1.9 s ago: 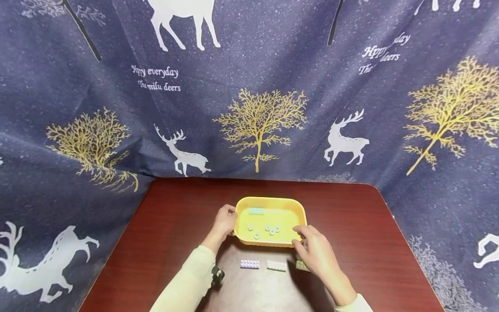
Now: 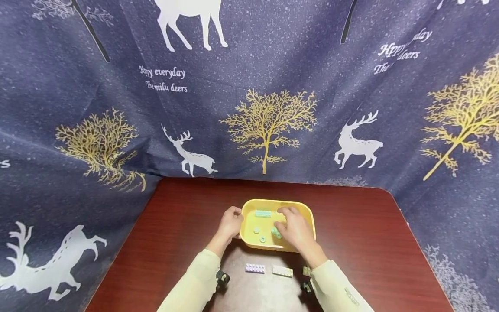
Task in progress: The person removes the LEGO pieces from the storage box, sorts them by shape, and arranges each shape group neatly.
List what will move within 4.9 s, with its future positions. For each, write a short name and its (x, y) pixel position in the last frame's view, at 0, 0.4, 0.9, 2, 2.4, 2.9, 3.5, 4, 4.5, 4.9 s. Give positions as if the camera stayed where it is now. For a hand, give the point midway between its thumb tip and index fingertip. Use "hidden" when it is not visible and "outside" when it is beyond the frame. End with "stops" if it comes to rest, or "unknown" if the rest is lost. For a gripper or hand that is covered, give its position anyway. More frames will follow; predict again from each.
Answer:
mint green long LEGO brick: (263, 213) (263, 213) (263, 213) (261, 215) (261, 216) (263, 221) (266, 220) (271, 221) (279, 219) (281, 218)
right hand: (275, 218) (269, 215) (266, 214) (261, 218) (263, 221) (266, 223) (269, 220) (273, 222) (280, 221) (280, 220)

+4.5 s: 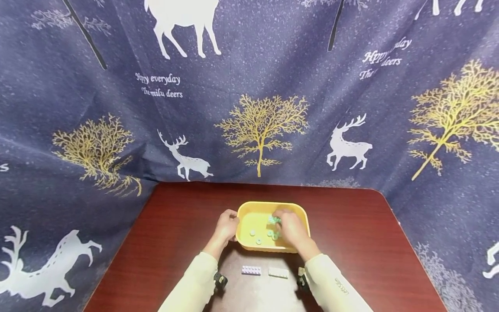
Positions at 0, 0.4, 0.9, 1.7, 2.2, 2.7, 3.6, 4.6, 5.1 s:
mint green long LEGO brick: (274, 220) (276, 220) (281, 221) (298, 226) (309, 231) (319, 238) (336, 258) (339, 269) (340, 272)
right hand: (274, 223) (275, 221) (281, 222) (297, 226) (307, 230) (318, 238) (336, 259) (338, 270) (338, 273)

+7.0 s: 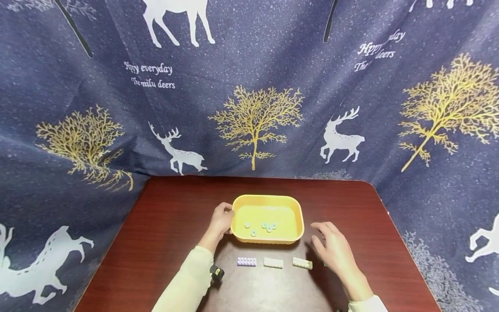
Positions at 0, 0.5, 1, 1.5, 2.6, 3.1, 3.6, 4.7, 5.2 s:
right hand: (312, 232) (294, 224) (285, 222) (278, 221) (270, 221) (268, 224) (271, 228) (269, 226) (273, 223)

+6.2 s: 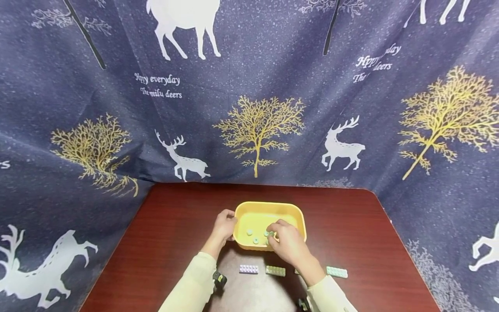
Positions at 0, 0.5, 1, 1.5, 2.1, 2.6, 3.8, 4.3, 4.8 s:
small mint round LEGO piece: (274, 234) (268, 241) (263, 249) (259, 259) (255, 271) (253, 279) (252, 285) stops
right hand: (268, 236) (262, 243) (258, 252) (253, 262) (249, 275) (247, 281) (247, 291) stops

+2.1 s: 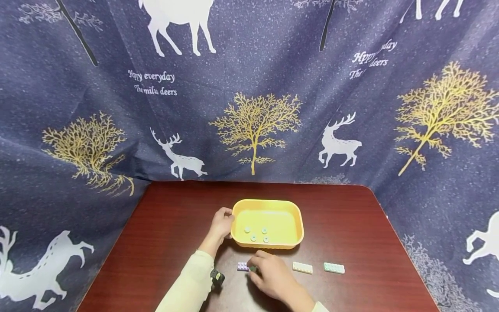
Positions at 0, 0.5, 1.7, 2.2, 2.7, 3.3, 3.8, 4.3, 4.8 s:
small mint round LEGO piece: (253, 269) (251, 276) (250, 282) stops
right hand: (247, 272) (245, 279) (245, 289) (246, 287) (246, 286) (247, 286) (246, 274) (252, 255) (254, 244)

